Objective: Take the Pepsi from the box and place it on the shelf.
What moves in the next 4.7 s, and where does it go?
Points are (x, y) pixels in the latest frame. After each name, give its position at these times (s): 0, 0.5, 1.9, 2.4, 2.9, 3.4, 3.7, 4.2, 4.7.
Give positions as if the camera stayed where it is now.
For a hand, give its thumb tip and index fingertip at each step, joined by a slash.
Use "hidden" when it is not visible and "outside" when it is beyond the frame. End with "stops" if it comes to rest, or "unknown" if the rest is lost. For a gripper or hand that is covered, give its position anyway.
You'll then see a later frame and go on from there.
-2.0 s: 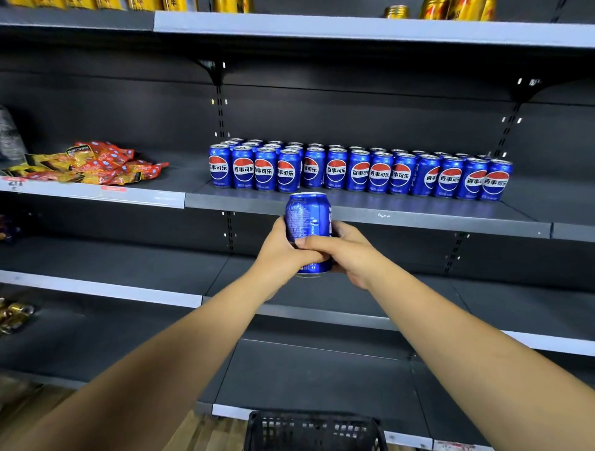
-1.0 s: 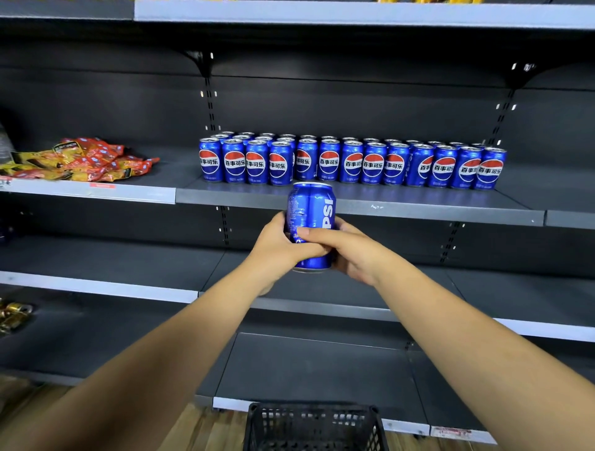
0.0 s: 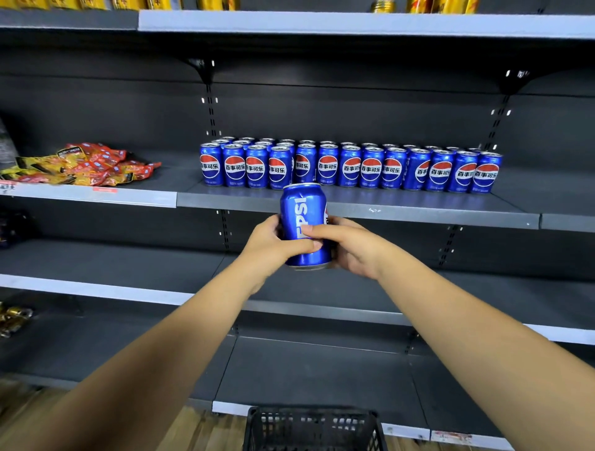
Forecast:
blue Pepsi can: (305, 226) (307, 228) (320, 243) (327, 237) (329, 213) (304, 180) (297, 170) (300, 171) (303, 168)
left hand: (322, 251)/(306, 223) (328, 253)/(305, 218) (330, 272)/(312, 242) (329, 266)/(322, 236) (310, 242)/(294, 211) (267, 193)/(260, 181) (261, 182)/(260, 175) (254, 183)/(252, 179) (255, 184)/(253, 179)
right hand: (296, 233)/(297, 226) (293, 236)/(299, 228) (292, 259)/(304, 238) (320, 254)/(319, 238) (320, 231)/(323, 213) (297, 192)/(304, 180) (291, 180)/(301, 170) (296, 182)/(306, 173) (298, 180)/(312, 171)

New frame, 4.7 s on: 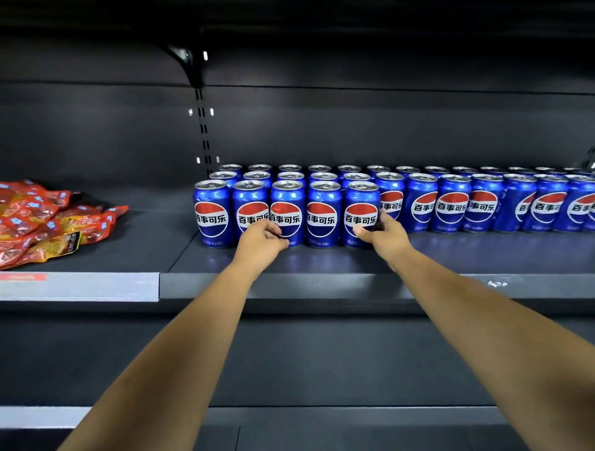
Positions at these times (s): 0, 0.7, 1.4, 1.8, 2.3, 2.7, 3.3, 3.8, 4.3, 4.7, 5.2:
left hand: (287, 242)/(283, 235) (215, 186)/(216, 175) (214, 201)/(211, 180) (177, 185)/(183, 186) (208, 183)/(237, 199) (198, 182)/(234, 196) (218, 202)/(223, 179) (242, 189)/(244, 163) (255, 197)/(259, 178) (251, 202)/(255, 184) (298, 191)/(300, 175)
right hand: (352, 231)/(367, 214) (256, 200)/(263, 167) (240, 196)/(239, 174) (227, 230)/(208, 216) (234, 239)/(212, 232) (228, 238)/(209, 231) (247, 202)/(242, 181) (278, 189)/(279, 164) (288, 201)/(289, 178) (285, 205)/(289, 178) (309, 187)/(318, 179)

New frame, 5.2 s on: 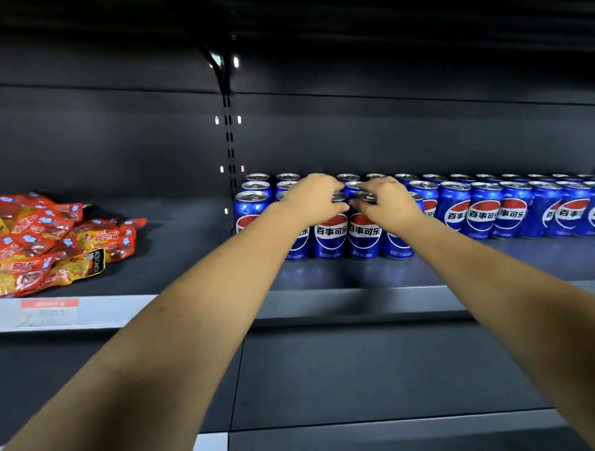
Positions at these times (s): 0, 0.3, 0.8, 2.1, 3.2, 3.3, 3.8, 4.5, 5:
left hand: (344, 202)/(341, 186) (331, 203)/(338, 192) (339, 217)/(335, 199) (385, 211)/(391, 188) (434, 171)/(425, 160) (430, 187)/(415, 181) (426, 198)/(413, 184) (423, 195)/(420, 186) (423, 190)/(421, 182)
right hand: (352, 198)/(357, 189) (359, 207)/(357, 194) (357, 218)/(355, 187) (400, 217)/(400, 180) (431, 250)/(426, 230) (422, 249)/(424, 230) (407, 248)/(423, 245) (456, 195)/(443, 180) (458, 191)/(443, 177)

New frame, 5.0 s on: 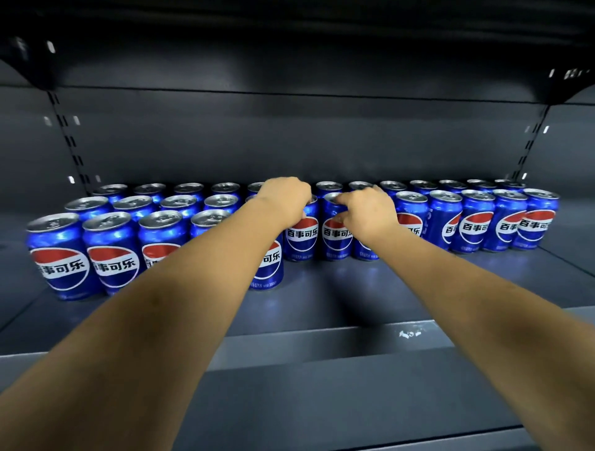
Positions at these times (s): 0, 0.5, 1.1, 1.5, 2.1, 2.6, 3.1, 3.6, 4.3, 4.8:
left hand: (301, 205)/(305, 194) (136, 171)/(150, 145) (54, 201)/(75, 202) unknown
right hand: (340, 205)/(328, 187) (283, 204)/(275, 164) (120, 286)/(104, 286) unknown

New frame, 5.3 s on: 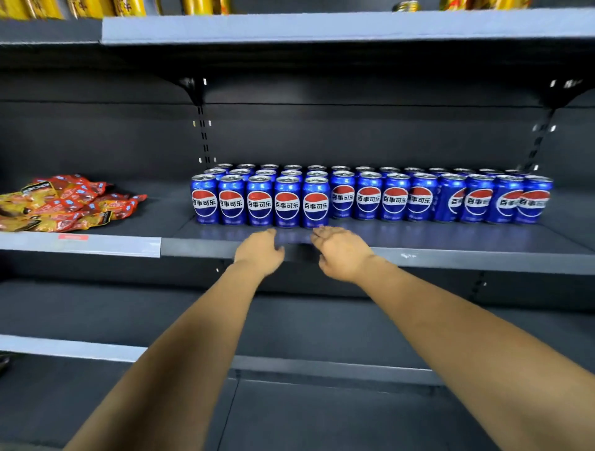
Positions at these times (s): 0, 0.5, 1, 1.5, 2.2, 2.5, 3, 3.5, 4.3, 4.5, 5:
left hand: (280, 245)/(272, 232) (312, 245)/(303, 232) (325, 246)/(318, 234) (366, 222)/(356, 217) (357, 187)/(360, 170) (343, 181)/(352, 166) (341, 184)/(337, 176) (349, 181)/(346, 168) (367, 187)/(365, 172) (383, 190)/(376, 166) (398, 184)/(400, 171)
right hand: (320, 252)/(308, 228) (356, 258)/(347, 236) (373, 257)/(368, 242) (412, 235)/(399, 219) (391, 201)/(379, 194) (382, 188)/(374, 174) (373, 181)/(361, 168) (373, 182)/(372, 162) (391, 191)/(384, 171) (411, 175)/(410, 158) (419, 183)/(419, 177)

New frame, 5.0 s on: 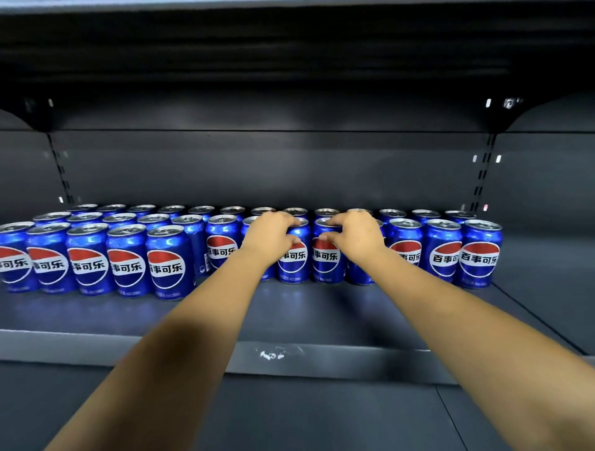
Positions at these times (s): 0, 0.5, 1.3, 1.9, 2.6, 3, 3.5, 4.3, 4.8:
left hand: (293, 234)/(300, 215) (297, 233)/(300, 214) (295, 237)/(299, 214) (289, 236)/(290, 220) (293, 232)/(296, 219) (304, 207)/(302, 198) (307, 215)/(297, 209) (302, 233)/(303, 215) (331, 226)/(343, 217)
right hand: (321, 232)/(325, 222) (340, 229)/(329, 225) (328, 241)/(329, 231) (329, 233)/(324, 213) (325, 230)/(322, 217) (325, 202)/(329, 203) (316, 213)/(327, 208) (313, 230)/(317, 218) (359, 237)/(347, 218)

